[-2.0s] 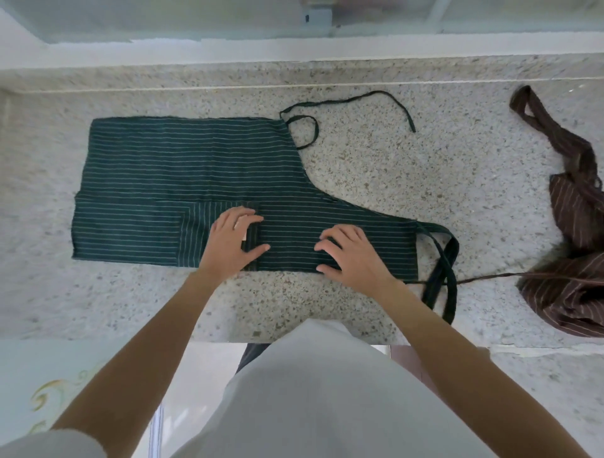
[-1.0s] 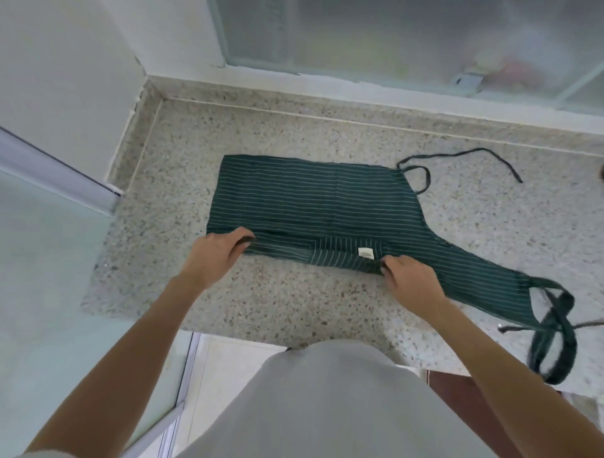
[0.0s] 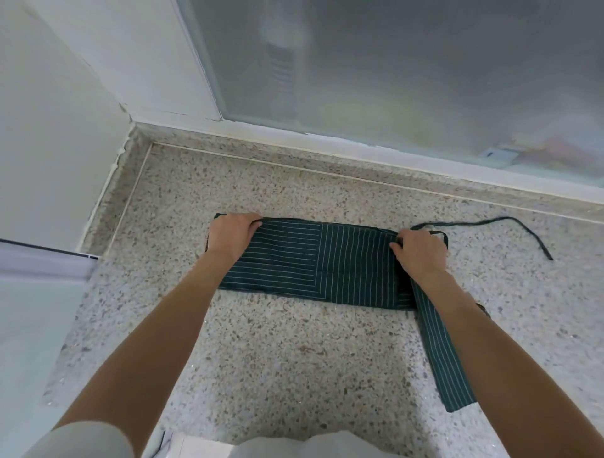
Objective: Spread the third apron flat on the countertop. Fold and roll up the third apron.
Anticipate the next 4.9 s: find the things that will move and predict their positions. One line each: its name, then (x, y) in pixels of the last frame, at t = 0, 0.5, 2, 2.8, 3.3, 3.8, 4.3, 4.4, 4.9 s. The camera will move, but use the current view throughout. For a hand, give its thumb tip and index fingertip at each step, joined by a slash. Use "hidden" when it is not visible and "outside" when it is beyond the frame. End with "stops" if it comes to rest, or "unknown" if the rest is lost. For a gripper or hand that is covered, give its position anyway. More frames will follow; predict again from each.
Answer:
green striped apron: (351, 264) (366, 267) (355, 289) (353, 294) (359, 303) (394, 354) (421, 309) (427, 313) (429, 315)
left hand: (259, 218)/(259, 214) (363, 273)/(362, 251) (385, 305)/(376, 260) (244, 296)/(228, 274) (217, 291)/(188, 273) (286, 303)/(257, 271) (477, 374)/(467, 329) (469, 366)/(455, 324) (387, 362)/(345, 319)
right hand: (393, 239)/(403, 239) (409, 303)/(426, 296) (513, 311)/(527, 325) (323, 344)/(320, 305) (336, 348)/(332, 330) (348, 376)/(341, 344) (506, 368)/(506, 349) (500, 357)/(501, 337) (465, 319)/(482, 314)

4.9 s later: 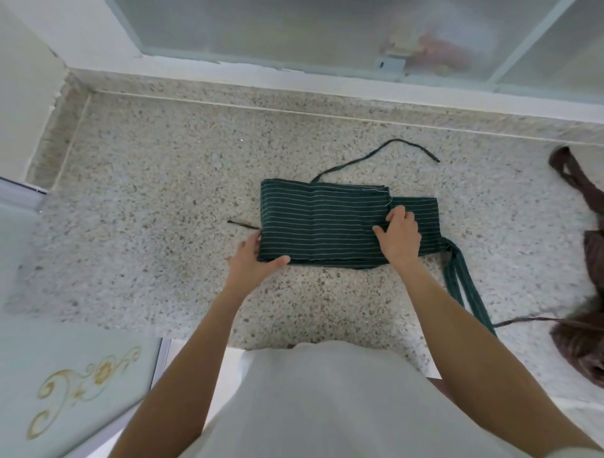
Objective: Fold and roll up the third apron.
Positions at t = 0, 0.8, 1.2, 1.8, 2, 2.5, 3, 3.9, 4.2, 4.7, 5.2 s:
green striped apron: (342, 224) (358, 237) (358, 241) (369, 242) (374, 250) (383, 253) (420, 240) (421, 241) (433, 229) (412, 237) (374, 254)
left hand: (291, 255)/(265, 231) (268, 258)/(288, 237) (280, 224)/(293, 203) (292, 232)/(289, 231) (301, 262)/(294, 257) (310, 269)/(311, 263) (426, 185)/(423, 186) (382, 261)/(407, 229) (418, 217)/(407, 212) (414, 199)/(408, 185) (380, 274)/(381, 235)
right hand: (376, 225)/(390, 220) (431, 250)/(434, 233) (391, 264)/(392, 245) (404, 294)/(395, 281) (406, 292)/(402, 271) (387, 305)/(401, 273) (438, 287)/(437, 291) (424, 297)/(436, 270) (472, 245)/(475, 249) (441, 258)/(443, 261) (387, 274)/(392, 267)

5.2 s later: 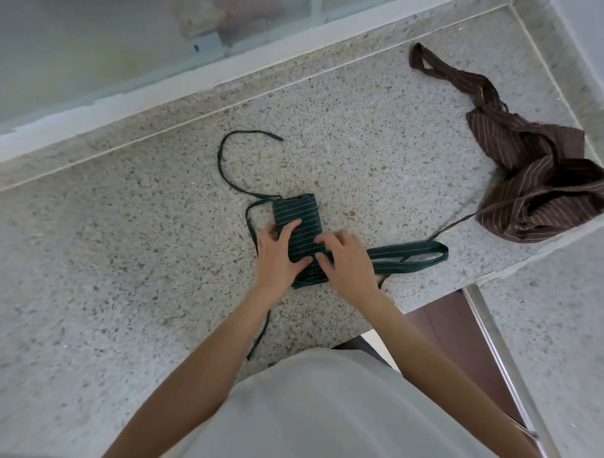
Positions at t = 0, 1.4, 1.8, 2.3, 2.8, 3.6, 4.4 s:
green striped apron: (300, 238) (320, 251) (329, 217) (335, 208) (288, 241) (295, 306) (238, 210)
left hand: (314, 254)/(297, 217) (316, 261)/(318, 234) (298, 218)/(310, 210) (284, 272)/(288, 264) (267, 261)/(273, 270) (258, 278)/(262, 270) (214, 221)/(216, 221)
right hand: (319, 253)/(320, 243) (332, 263)/(332, 240) (326, 236)/(336, 217) (340, 221)/(360, 202) (288, 279)/(284, 235) (306, 316)/(291, 294) (241, 204)/(252, 207)

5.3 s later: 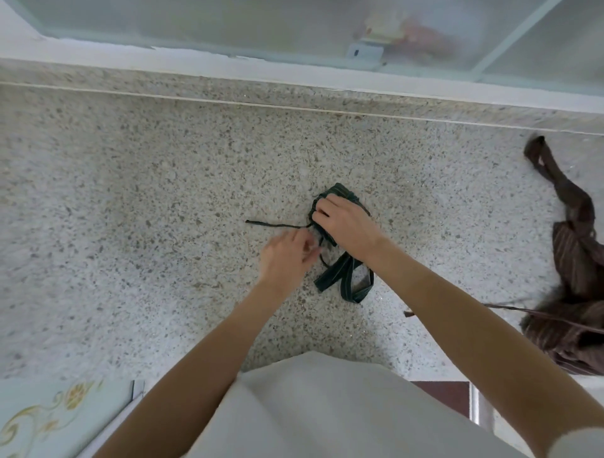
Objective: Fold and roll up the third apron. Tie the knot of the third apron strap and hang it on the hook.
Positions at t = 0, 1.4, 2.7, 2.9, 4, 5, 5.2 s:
green striped apron: (338, 212) (327, 240) (320, 243) (317, 245) (319, 242) outside outside
left hand: (321, 244)/(308, 243) (286, 245)/(297, 241) (295, 253)/(296, 248) (291, 256)/(286, 253) (319, 342)/(338, 329) outside unknown
right hand: (333, 222)/(324, 220) (297, 249)/(301, 249) (302, 247)/(300, 245) (310, 242)/(309, 235) (339, 355)/(344, 346) outside unknown

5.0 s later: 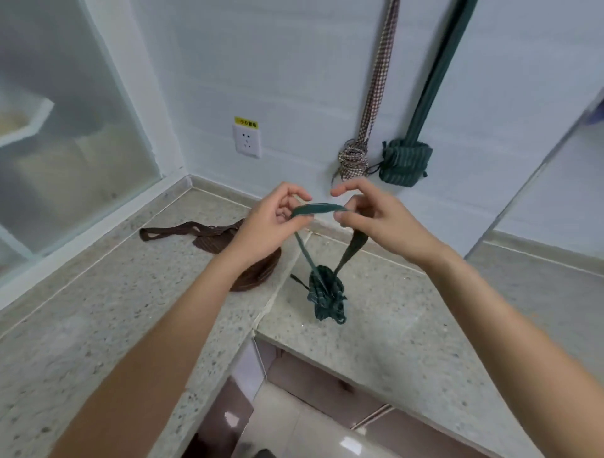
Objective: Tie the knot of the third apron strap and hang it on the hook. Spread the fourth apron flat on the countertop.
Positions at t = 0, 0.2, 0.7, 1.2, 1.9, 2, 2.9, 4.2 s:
green striped apron: (327, 293) (358, 269) (404, 209) (474, 141) (459, 152) (459, 157) (455, 164) hidden
left hand: (311, 220)/(310, 203) (358, 168)/(343, 156) (452, 70)/(473, 58) outside (533, 15)/(533, 4) (515, 48)/(504, 42) (447, 159)/(443, 159) (229, 249)/(215, 239)
right hand: (334, 216)/(332, 199) (369, 172)/(367, 149) (483, 49)/(481, 29) outside (565, 15)/(566, 13) (530, 77)/(533, 64) (462, 162)/(479, 157) (251, 244)/(244, 227)

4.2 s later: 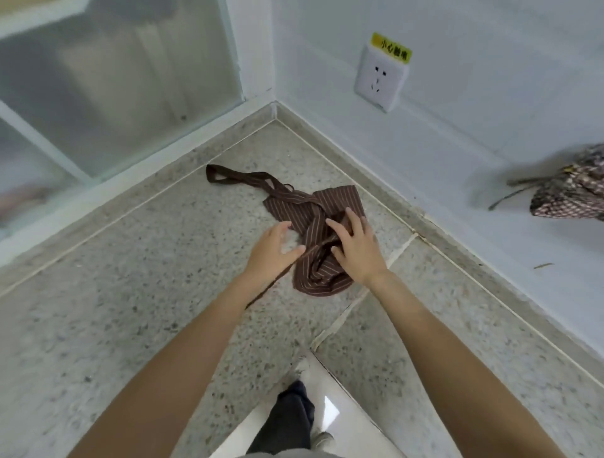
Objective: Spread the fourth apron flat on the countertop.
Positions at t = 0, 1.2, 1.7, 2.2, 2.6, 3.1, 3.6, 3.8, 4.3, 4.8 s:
brown striped apron: (319, 236) (316, 324) outside outside outside outside outside outside outside outside
left hand: (304, 246)/(289, 222) (297, 361)/(289, 325) outside outside outside outside outside outside outside outside
right hand: (334, 244)/(331, 216) (341, 297)/(331, 264) outside outside outside outside outside outside (14, 318)/(2, 297) (30, 312)/(32, 288)

